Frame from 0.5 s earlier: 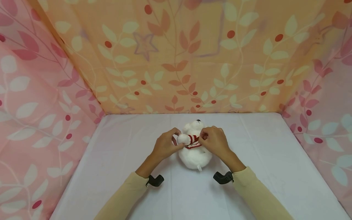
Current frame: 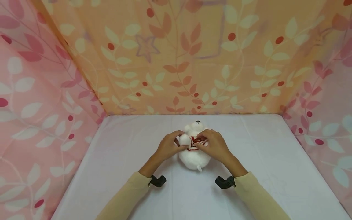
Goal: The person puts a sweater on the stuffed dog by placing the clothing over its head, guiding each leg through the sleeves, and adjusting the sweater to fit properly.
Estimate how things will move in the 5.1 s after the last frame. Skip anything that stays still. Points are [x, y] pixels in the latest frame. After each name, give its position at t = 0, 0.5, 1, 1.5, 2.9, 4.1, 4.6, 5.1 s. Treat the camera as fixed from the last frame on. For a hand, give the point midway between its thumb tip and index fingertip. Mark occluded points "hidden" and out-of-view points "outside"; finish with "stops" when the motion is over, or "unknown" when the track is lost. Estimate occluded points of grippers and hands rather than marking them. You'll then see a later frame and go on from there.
white stuffed dog: [194, 151] [194, 150] [195, 151] [193, 151] [191, 141] [191, 150] stops
red and white striped sweater: [195, 143] [195, 142] [194, 140] [195, 138] [201, 141] [200, 138] stops
left hand: [186, 142] [189, 143] [197, 142] [195, 141] [198, 153] [197, 141] [195, 143] [194, 144]
right hand: [196, 142] [198, 144] [202, 145] [200, 146] [207, 145] [201, 144] stops

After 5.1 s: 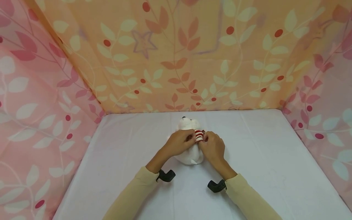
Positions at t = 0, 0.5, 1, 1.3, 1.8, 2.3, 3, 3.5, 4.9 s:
left hand: [193, 141] [192, 144] [195, 133] [195, 133] [198, 135] [195, 139] [194, 142] stops
right hand: [202, 142] [207, 135] [199, 136] [199, 136] [200, 136] [200, 136] [205, 136] [203, 137] [201, 140]

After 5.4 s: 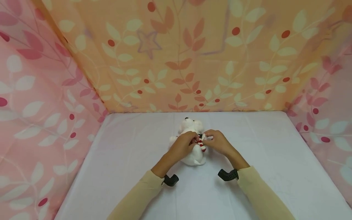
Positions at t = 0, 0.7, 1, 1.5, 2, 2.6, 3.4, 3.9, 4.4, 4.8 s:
red and white striped sweater: [201, 142] [191, 141] [191, 137] [191, 137] [191, 138] [192, 137] [192, 136] [193, 136] [195, 135] [197, 135]
left hand: [197, 143] [189, 135] [182, 132] [179, 132] [183, 133] [188, 133] [183, 133] [177, 134] [183, 136] [187, 137]
right hand: [202, 141] [201, 141] [203, 141] [204, 141] [203, 141] [200, 140] [201, 140] [207, 143] [206, 133] [205, 133]

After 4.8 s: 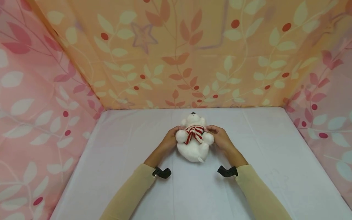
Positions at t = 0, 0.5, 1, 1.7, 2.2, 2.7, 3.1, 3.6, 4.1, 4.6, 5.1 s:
white stuffed dog: [194, 140] [196, 138] [198, 141] [194, 146] [198, 146] stops
red and white striped sweater: [195, 133] [196, 138] [197, 139] [193, 138] [198, 137] [202, 138] [201, 138] [200, 140] stops
left hand: [185, 134] [186, 129] [185, 128] [181, 140] [185, 152] [192, 152] [189, 153] [183, 155] [175, 155] [181, 150] [188, 140]
right hand: [203, 130] [205, 129] [207, 129] [211, 139] [213, 152] [213, 153] [211, 153] [220, 158] [228, 158] [219, 153] [210, 137]

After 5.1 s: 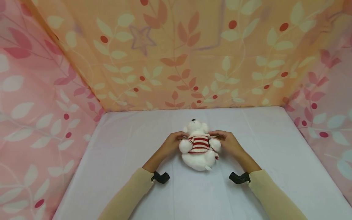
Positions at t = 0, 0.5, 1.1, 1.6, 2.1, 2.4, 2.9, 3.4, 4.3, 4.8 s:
white stuffed dog: [199, 146] [200, 143] [200, 138] [201, 144] [199, 128] [196, 131] [195, 149] [196, 150] [197, 155] [198, 155]
red and white striped sweater: [200, 143] [200, 147] [200, 148] [201, 145] [199, 138] [197, 143] [208, 143] [210, 144] [196, 139] [195, 139]
left hand: [187, 140] [189, 138] [187, 136] [186, 134] [188, 126] [186, 130] [186, 145] [189, 145] [194, 149] [193, 149]
right hand: [210, 137] [209, 138] [211, 134] [213, 130] [211, 126] [208, 130] [205, 152] [203, 146] [200, 141] [203, 143]

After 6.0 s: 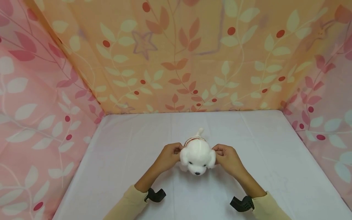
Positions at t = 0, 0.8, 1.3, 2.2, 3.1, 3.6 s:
left hand: [184, 155] [186, 144] [187, 149] [183, 156] [187, 172] [187, 163]
right hand: [210, 155] [207, 144] [205, 146] [214, 154] [209, 166] [208, 161]

